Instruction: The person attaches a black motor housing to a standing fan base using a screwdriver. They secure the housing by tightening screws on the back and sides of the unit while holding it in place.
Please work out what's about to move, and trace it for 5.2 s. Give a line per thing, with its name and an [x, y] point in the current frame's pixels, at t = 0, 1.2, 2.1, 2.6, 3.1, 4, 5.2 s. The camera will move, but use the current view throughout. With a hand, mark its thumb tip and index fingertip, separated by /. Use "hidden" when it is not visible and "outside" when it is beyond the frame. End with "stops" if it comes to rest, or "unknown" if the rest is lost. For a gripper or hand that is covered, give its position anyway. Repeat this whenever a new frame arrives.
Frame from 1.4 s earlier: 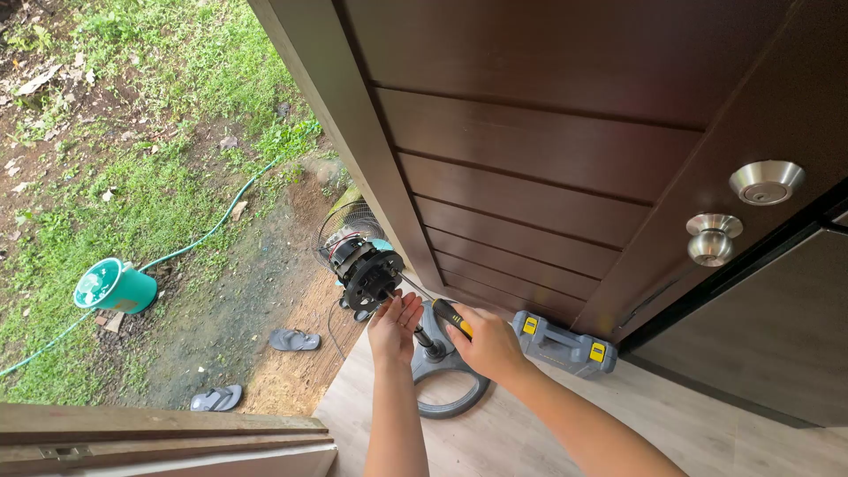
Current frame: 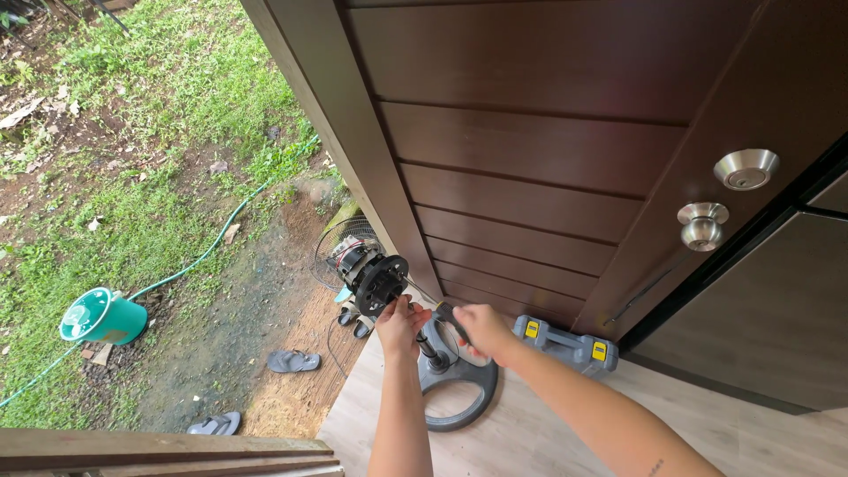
black and yellow screwdriver: [439, 307] [446, 309] [345, 405] [331, 400] [328, 404] [268, 452] outside
black motor housing: hidden hidden [367, 325] [367, 325] [361, 332] [259, 385] hidden
left hand: [402, 297]/[411, 297] [408, 302]/[417, 302] [331, 392]/[337, 391] [332, 395]/[318, 380] [332, 403]/[330, 391] [292, 428]/[255, 429] outside
right hand: [453, 318]/[460, 315] [454, 327]/[462, 322] [353, 401]/[353, 396] [375, 356]/[371, 327] [376, 347]/[368, 322] [309, 366]/[286, 354] outside

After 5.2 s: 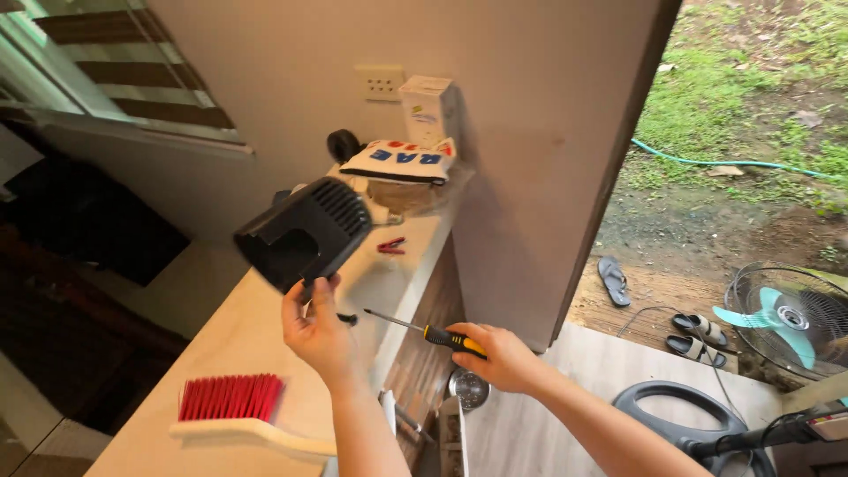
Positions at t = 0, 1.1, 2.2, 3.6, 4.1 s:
black and yellow screwdriver: [429, 333] [421, 335] [421, 352] [341, 267] [349, 264]
black motor housing: [303, 235] [292, 308] [297, 309] [237, 323] [207, 320]
left hand: [320, 284]/[314, 281] [331, 338]/[326, 335] [338, 342]/[333, 335] [344, 313]/[341, 303] [167, 342]/[165, 321]
right hand: [457, 360]/[448, 329] [450, 349]/[437, 324] [449, 370]/[443, 347] [368, 294]/[367, 281] [362, 292]/[369, 279]

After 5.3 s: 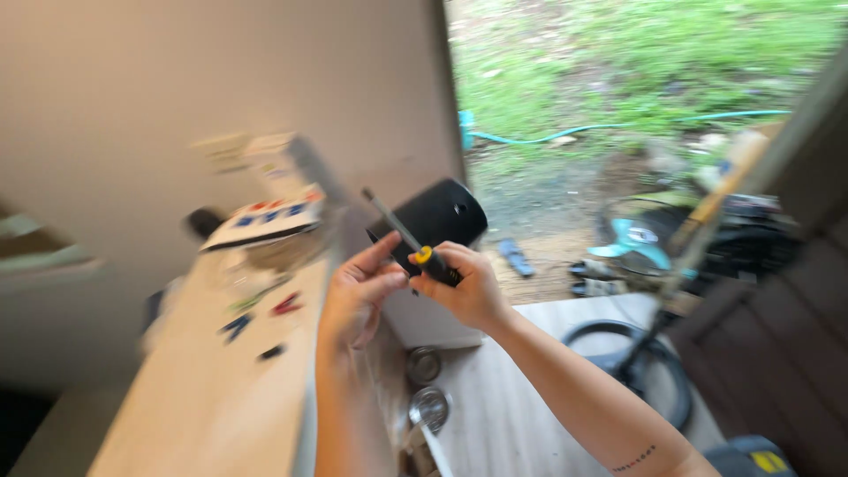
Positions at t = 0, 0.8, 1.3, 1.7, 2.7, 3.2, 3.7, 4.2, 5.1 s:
black and yellow screwdriver: [420, 254] [648, 291] [620, 290] [596, 295] [600, 289] [619, 303] [830, 228] outside [837, 321]
black motor housing: [432, 223] [670, 278] [570, 270] [518, 242] [544, 225] [582, 207] [723, 191] [800, 230] [747, 278]
standing fan with round base: [652, 334] [652, 334] [652, 334] [652, 334] [652, 334] [652, 334] [652, 334] [652, 334] [600, 303]
small metal screw: hidden hidden hidden [526, 265] [557, 245] [694, 200] outside outside outside
left hand: [399, 278]/[396, 239] [609, 298]/[614, 284] [542, 285]/[541, 274] [518, 259]/[509, 249] [549, 244]/[538, 229] [574, 230]/[570, 215] [669, 258]/[674, 241] [597, 271]/[596, 262] [581, 304]/[574, 289]
right hand: [415, 282]/[419, 267] [649, 309]/[661, 296] [622, 311]/[626, 278] [602, 313]/[601, 284] [599, 307]/[607, 281] [611, 314]/[602, 311] [814, 221]/[807, 201] outside [796, 310]/[819, 295]

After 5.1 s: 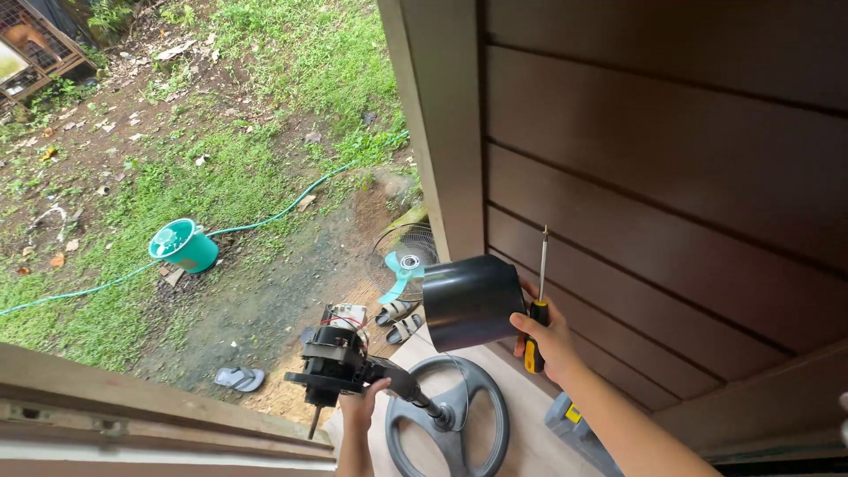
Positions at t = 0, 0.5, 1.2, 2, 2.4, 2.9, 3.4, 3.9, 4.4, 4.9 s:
black and yellow screwdriver: [539, 306] [477, 348] [420, 350] [402, 316] [405, 313] [401, 328] [399, 320] [397, 325] [405, 362] [386, 349]
black motor housing: [473, 302] [425, 343] [362, 350] [352, 355] [363, 356] [353, 367] [351, 361] [346, 355] [349, 350] [344, 335]
standing fan with round base: [398, 380] [374, 404] [364, 413] [384, 410] [392, 409] [393, 408] [392, 406] [393, 397] [394, 427] [391, 428]
small metal screw: [546, 229] [467, 270] [414, 274] [355, 279] [362, 272] [362, 282] [361, 272] [360, 278] [395, 298] hidden
left hand: [390, 380]/[376, 368] [362, 412]/[354, 370] [327, 439]/[257, 422] [341, 403]/[300, 406] [329, 421]/[312, 407] [329, 422]/[317, 406] [343, 430]/[325, 417] [376, 372]/[368, 367] [376, 361]/[371, 344] [374, 346]/[377, 336]
right hand: [513, 320]/[520, 284] [461, 326]/[462, 342] [379, 315]/[392, 335] [398, 355]/[382, 307] [404, 361]/[383, 298] [398, 375]/[380, 311] [396, 366]/[379, 306] [392, 377]/[385, 304] [361, 406]/[404, 339] [339, 386]/[391, 327]

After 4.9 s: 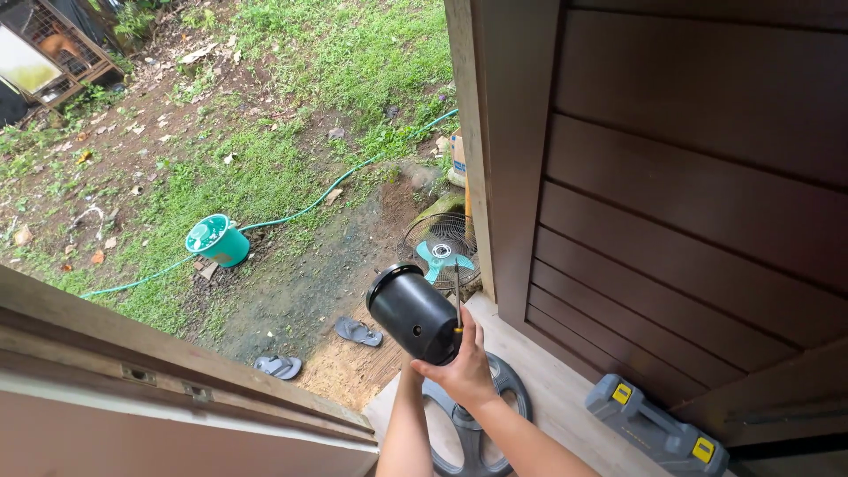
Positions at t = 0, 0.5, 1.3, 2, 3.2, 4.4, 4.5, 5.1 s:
black and yellow screwdriver: [458, 329] [458, 323] [458, 322] [457, 315] [533, 359] [530, 368] stops
standing fan with round base: [457, 408] [451, 405] [456, 406] [466, 403] [500, 381] [515, 394] [514, 398] [525, 410]
small metal screw: hidden hidden hidden hidden [466, 321] [474, 339] [478, 342] [478, 347]
left hand: [429, 330]/[429, 321] [358, 293]/[365, 277] [367, 290]/[376, 275] [376, 307]/[360, 288] [402, 340]/[440, 339] [394, 332]/[417, 327] [390, 335]/[416, 328] [395, 339]/[420, 322]
right hand: [415, 365]/[462, 308] [412, 358]/[459, 304] [414, 354]/[461, 301] [410, 350]/[457, 294] [554, 386]/[539, 349] [553, 397]/[542, 362] stops

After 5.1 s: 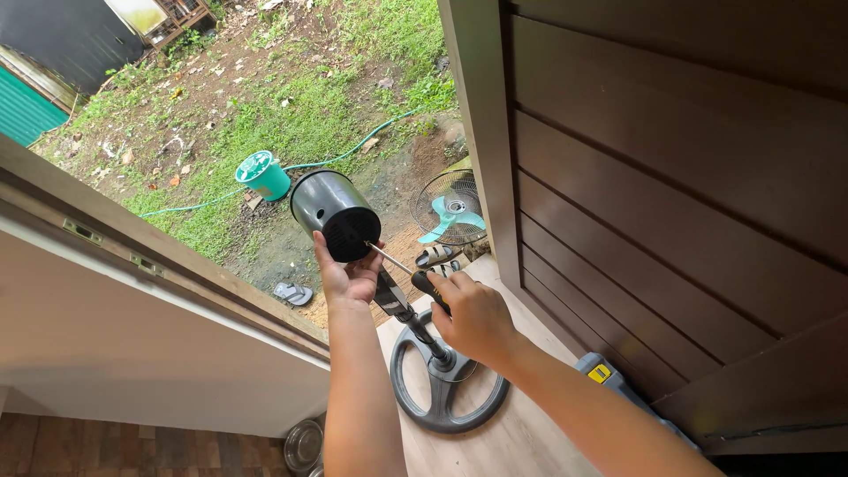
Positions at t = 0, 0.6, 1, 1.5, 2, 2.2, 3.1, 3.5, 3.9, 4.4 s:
black and yellow screwdriver: [417, 277] [416, 276] [415, 276] [411, 274] [427, 274] [428, 268] [430, 267] [427, 250] [410, 239] [388, 219]
small metal screw: [367, 242] [369, 242] [370, 242] [367, 241] [371, 234] [371, 228] [371, 226] hidden hidden hidden
left hand: [311, 235]/[355, 233] [317, 234]/[360, 240] [314, 235]/[356, 232] [316, 236]/[359, 239] [312, 241]/[361, 242] [315, 239]/[360, 239] [317, 245]/[363, 249] [327, 252]/[371, 256] [328, 250]/[372, 248] [325, 250]/[372, 248]
right hand: [436, 307]/[432, 275] [433, 306]/[430, 274] [432, 306]/[430, 274] [427, 306]/[424, 273] [447, 306]/[444, 272] [450, 296]/[446, 264] [451, 296]/[449, 262] [439, 282]/[435, 264] [404, 280]/[410, 265] [385, 253]/[388, 235]

